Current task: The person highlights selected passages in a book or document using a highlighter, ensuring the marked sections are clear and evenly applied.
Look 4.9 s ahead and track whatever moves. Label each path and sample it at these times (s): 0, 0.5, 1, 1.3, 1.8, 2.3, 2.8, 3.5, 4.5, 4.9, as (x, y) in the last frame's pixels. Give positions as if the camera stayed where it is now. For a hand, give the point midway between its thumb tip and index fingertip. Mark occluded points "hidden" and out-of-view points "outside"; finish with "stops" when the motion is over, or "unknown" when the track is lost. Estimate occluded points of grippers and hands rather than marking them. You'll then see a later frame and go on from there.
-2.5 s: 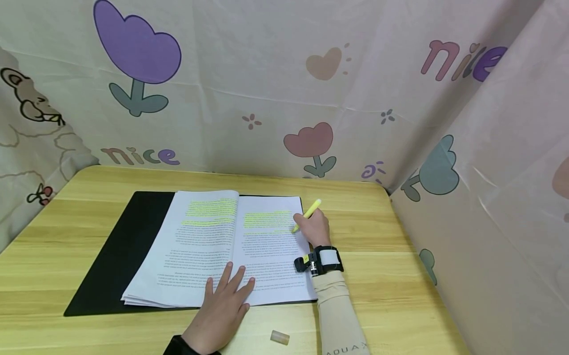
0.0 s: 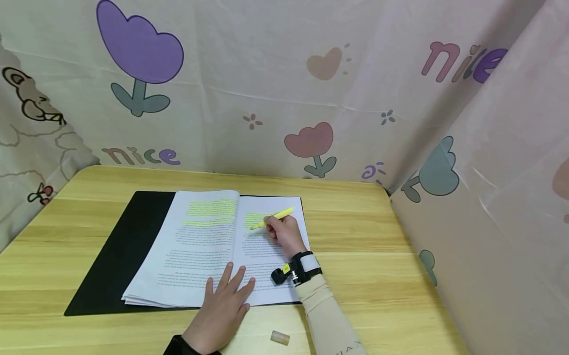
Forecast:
right hand: (260, 221) (250, 229) (249, 229) (249, 230) (251, 230) stops

